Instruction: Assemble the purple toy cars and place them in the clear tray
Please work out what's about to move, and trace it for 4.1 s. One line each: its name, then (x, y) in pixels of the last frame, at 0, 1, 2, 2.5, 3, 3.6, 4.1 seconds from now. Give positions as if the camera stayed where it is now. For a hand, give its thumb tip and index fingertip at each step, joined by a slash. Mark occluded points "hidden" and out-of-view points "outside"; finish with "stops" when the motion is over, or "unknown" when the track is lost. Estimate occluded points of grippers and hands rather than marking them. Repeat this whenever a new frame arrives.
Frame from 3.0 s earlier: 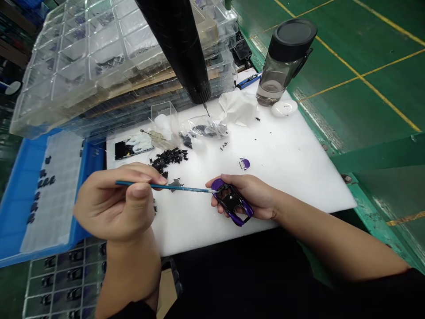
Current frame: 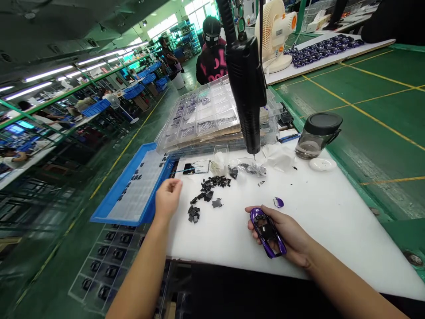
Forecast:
purple toy car body: (268, 232) (268, 231) (265, 229) (265, 230) (265, 232) (250, 227) (252, 231)
left hand: (182, 180)/(180, 181) (230, 193)/(227, 188) (253, 217)/(259, 216) (252, 220)/(259, 218) (257, 231)/(256, 200) (241, 230)/(241, 200) (243, 230)/(242, 203)
right hand: (260, 206)/(248, 210) (262, 204)/(249, 209) (258, 202)/(244, 210) (258, 202)/(245, 211) (259, 200)/(244, 210) (249, 231)/(250, 209) (247, 244)/(245, 223)

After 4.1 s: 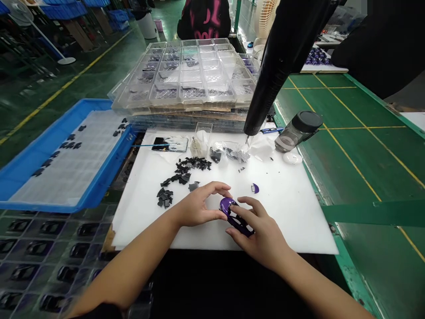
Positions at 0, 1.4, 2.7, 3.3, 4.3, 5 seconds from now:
purple toy car body: (237, 216) (255, 216) (254, 216) (255, 215) stops
black electric screwdriver: (279, 58) (272, 115) (269, 148) (268, 151) (270, 154) (272, 152)
left hand: (229, 217)/(230, 188) (365, 156)/(314, 125) (320, 174)/(296, 156) (323, 185)/(301, 147) (305, 162)/(306, 158) (300, 165)/(307, 158)
right hand: (230, 229)/(229, 208) (259, 206)/(251, 206) (257, 204)/(249, 203) stops

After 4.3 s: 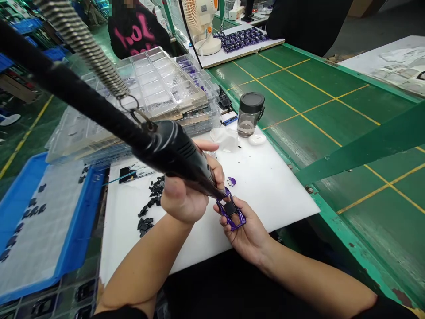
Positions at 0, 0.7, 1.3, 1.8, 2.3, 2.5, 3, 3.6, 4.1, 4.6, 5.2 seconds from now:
left hand: (168, 170)/(219, 149) (149, 179)/(220, 149) (164, 187)/(222, 139) (182, 184)/(216, 158) (206, 182)/(218, 146) (210, 178)/(213, 156) (211, 179)/(215, 140) (217, 176)/(212, 141) (223, 174)/(213, 158) (221, 177)/(211, 146) (222, 180)/(208, 139)

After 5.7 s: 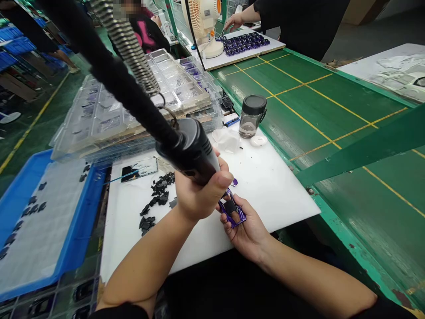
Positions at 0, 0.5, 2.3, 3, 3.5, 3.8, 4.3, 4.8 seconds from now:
purple toy car body: (231, 207) (231, 207) (221, 216) (223, 219) (207, 216) stops
black electric screwdriver: (193, 155) (193, 155) (45, 133) (77, 127) (164, 133) (185, 141) (179, 147) (163, 138)
left hand: (232, 172)/(218, 156) (234, 173)/(218, 143) unknown
right hand: (232, 195)/(225, 197) (232, 195)/(226, 198) (218, 228)/(213, 206) (220, 233)/(219, 210) (207, 226)/(201, 209) (208, 231)/(200, 210) (223, 183)/(221, 176) (215, 179)/(219, 182)

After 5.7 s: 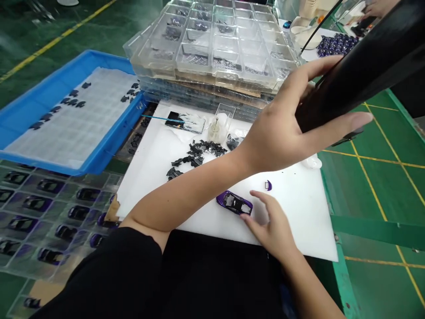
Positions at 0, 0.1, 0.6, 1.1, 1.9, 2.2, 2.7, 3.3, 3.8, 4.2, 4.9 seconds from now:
purple toy car body: (234, 203) (234, 203) (244, 211) (260, 231) (259, 238) (258, 238) (258, 237) (259, 236) (257, 237) (255, 238) (271, 240)
black electric screwdriver: (355, 78) (373, 56) (417, 10) stops
left hand: (300, 121)/(317, 141) (256, 142)/(318, 128) (256, 216)/(259, 173) (256, 251)/(259, 230) (251, 246)/(244, 229) (250, 232)/(237, 229) (251, 224)/(237, 228) (252, 219)/(240, 229) (246, 214)/(240, 228) (251, 226)/(239, 228) (267, 237)/(257, 235)
right hand: (245, 211)/(253, 190) (235, 219)/(243, 194) (251, 223)/(255, 197) (271, 249)/(266, 216) (264, 251)/(285, 239) (262, 249)/(284, 240) (261, 251)/(283, 233) (262, 250)/(286, 232) (263, 251)/(288, 239) (262, 254)/(288, 250) (307, 232)/(277, 238)

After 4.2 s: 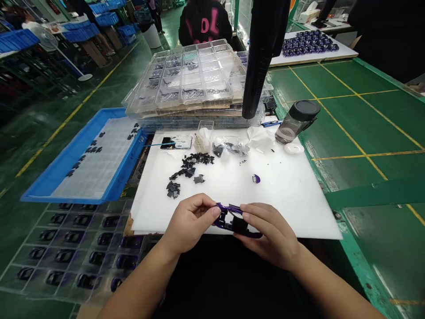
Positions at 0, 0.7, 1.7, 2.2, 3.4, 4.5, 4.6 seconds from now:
purple toy car body: (236, 221) (249, 219) (255, 232) stops
left hand: (221, 207)/(216, 212) (229, 211)/(227, 213) (230, 228)/(229, 224) (230, 229)/(229, 226) (234, 234)/(231, 227) (235, 234)/(230, 230) (234, 234)/(230, 230)
right hand: (241, 232)/(243, 216) (261, 201)/(247, 214) (265, 210)/(254, 231) (266, 214)/(256, 233) (263, 207)/(254, 230) (255, 209)/(249, 234) (256, 208)/(251, 234)

